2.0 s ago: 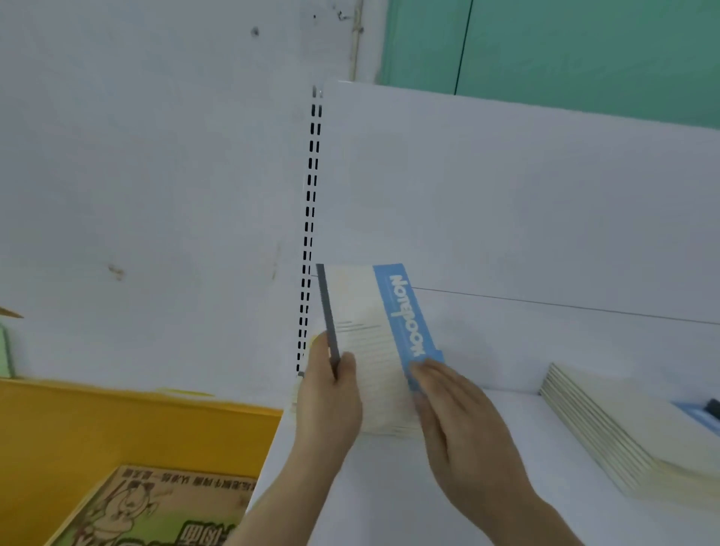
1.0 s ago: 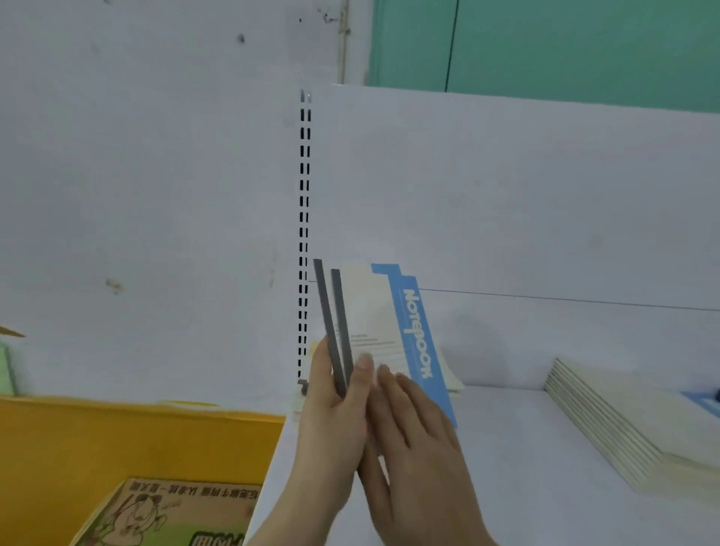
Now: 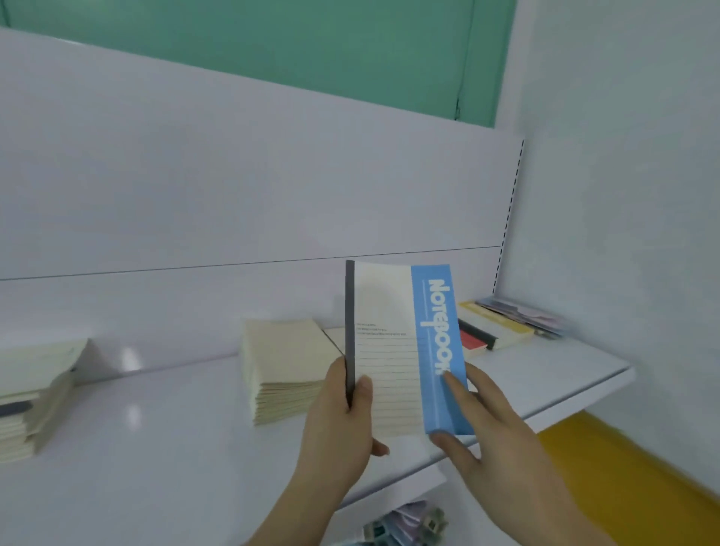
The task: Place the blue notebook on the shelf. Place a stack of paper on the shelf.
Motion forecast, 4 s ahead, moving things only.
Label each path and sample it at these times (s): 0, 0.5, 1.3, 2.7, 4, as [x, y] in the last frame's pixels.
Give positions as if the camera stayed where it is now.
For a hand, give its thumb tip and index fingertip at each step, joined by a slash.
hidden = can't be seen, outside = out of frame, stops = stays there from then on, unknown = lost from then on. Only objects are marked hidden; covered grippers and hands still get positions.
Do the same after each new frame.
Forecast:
blue-striped notebooks: [405, 349] [406, 329] [384, 347] stops
left hand: [362, 375]/[371, 354] [390, 344]/[370, 309] [394, 373]/[354, 362] [366, 355]/[335, 345] outside
right hand: [430, 424]/[446, 355] [442, 388]/[446, 349] [417, 367]/[407, 355] [392, 366]/[372, 336] outside

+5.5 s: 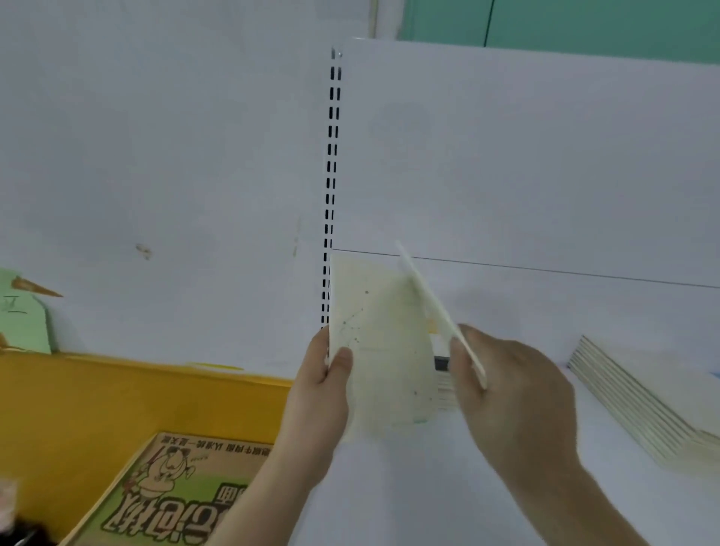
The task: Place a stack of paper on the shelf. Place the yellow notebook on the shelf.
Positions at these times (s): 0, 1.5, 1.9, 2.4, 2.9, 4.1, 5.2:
thin stack of cream paper: [388, 341] [543, 407] [550, 409] [554, 405] stops
yellow-striped notebooks: hidden [395, 337] [395, 337] [395, 337] [395, 337] [392, 306] [406, 304]
left hand: [346, 342]/[350, 317] [537, 399]/[507, 400] [563, 461]/[521, 409] [547, 440]/[511, 423] [560, 422]/[527, 388] [393, 327]/[395, 320] [384, 309]/[391, 294]
right hand: [467, 344]/[468, 336] [603, 422]/[600, 400] [600, 459]/[589, 408] [619, 463]/[619, 432] [584, 427]/[554, 382] [419, 378]/[408, 353] [403, 374]/[396, 337]

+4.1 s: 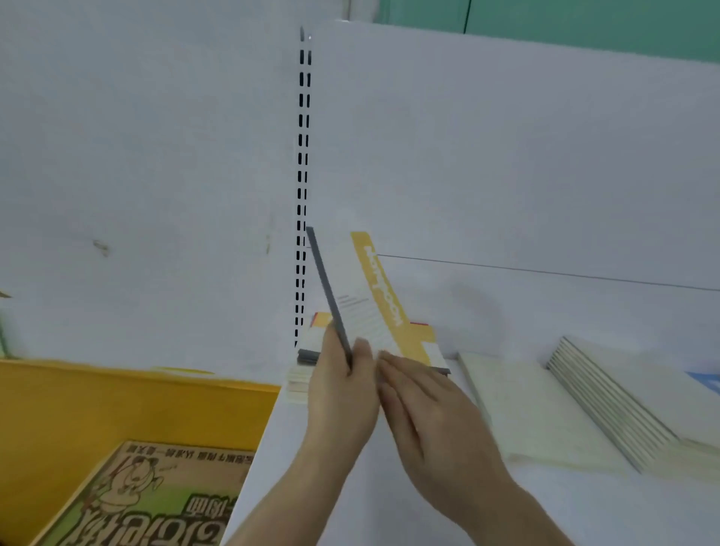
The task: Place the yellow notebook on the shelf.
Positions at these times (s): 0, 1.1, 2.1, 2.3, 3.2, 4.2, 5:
yellow-striped notebooks: [362, 310] [376, 308] outside outside outside outside outside
left hand: [362, 333]/[365, 324] [350, 314]/[360, 298] outside outside outside outside outside
right hand: [389, 388]/[378, 360] [370, 385]/[364, 344] outside outside outside outside outside

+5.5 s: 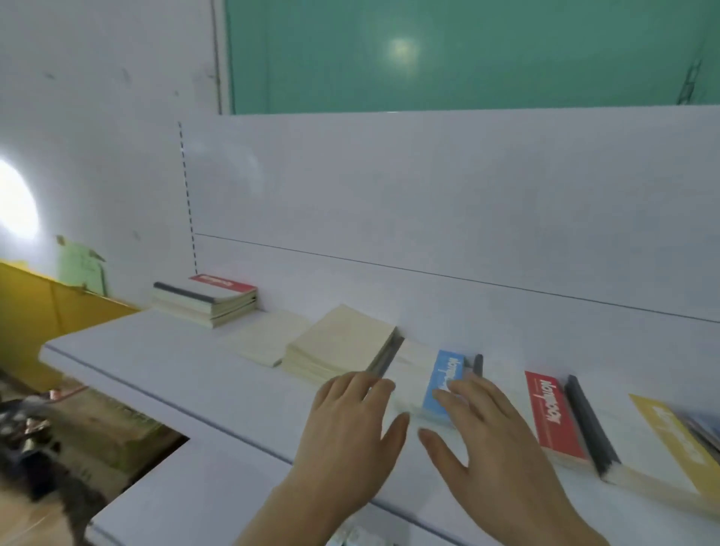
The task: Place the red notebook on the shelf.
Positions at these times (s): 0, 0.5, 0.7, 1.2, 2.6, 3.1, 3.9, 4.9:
red-striped notebooks: [207, 288] [207, 288] [207, 288] [207, 288] [165, 283] [185, 276] [239, 296] [494, 413]
left hand: [408, 411]/[396, 387] [147, 367]/[151, 338] [148, 340]/[148, 314] [163, 298]/[158, 279] [116, 270]/[118, 257] [119, 261]/[129, 252] [163, 281]/[166, 269] [417, 388]/[431, 358]
right hand: [424, 428]/[434, 404] [173, 376]/[202, 353] [165, 337]/[189, 311] [178, 297]/[199, 280] [188, 294]/[194, 301] [123, 288]/[141, 282] [173, 314]/[189, 273] [420, 453]/[488, 405]

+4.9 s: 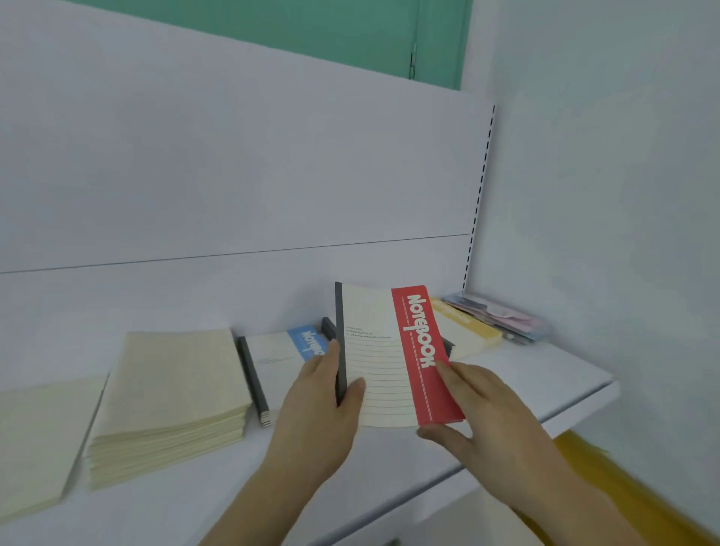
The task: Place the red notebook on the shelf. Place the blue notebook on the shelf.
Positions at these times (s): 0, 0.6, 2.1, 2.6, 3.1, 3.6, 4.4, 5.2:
red-striped notebooks: [394, 356] [389, 340] stops
left hand: [366, 370]/[359, 334] [396, 372]/[360, 359] [399, 364]/[367, 327] [343, 379]/[305, 358] outside outside outside outside
right hand: [415, 425]/[431, 348] [427, 363]/[406, 327] [426, 354]/[408, 325] [385, 378]/[357, 344] outside/[17, 539] outside outside outside

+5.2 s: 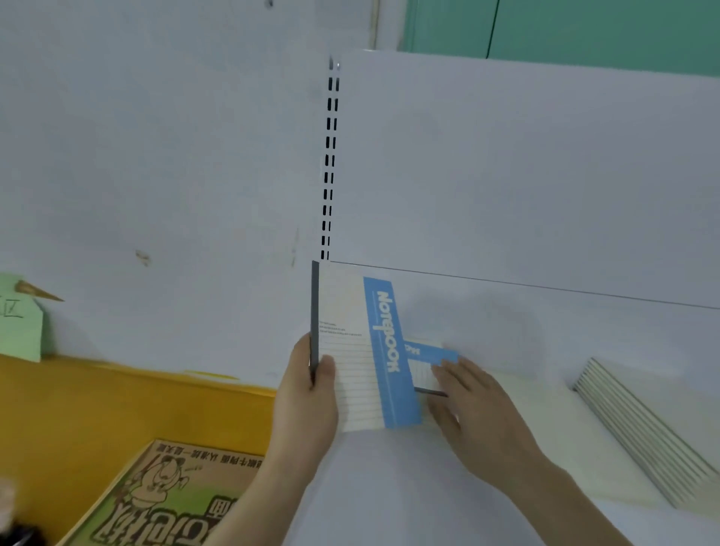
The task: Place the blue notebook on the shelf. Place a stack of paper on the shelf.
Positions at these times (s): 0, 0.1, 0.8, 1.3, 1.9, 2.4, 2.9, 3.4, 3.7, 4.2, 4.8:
blue-striped notebooks: [362, 349] [353, 351] [391, 332] [570, 398] outside outside outside outside outside outside outside
left hand: [324, 353]/[333, 330] [314, 354]/[321, 332] [376, 352]/[375, 324] [547, 418]/[543, 379] outside outside outside outside outside outside [676, 535]/[615, 474]
right hand: [436, 398]/[436, 378] [443, 390]/[439, 392] [374, 429]/[379, 374] [618, 492]/[664, 422] outside outside outside outside outside outside outside/[717, 504]

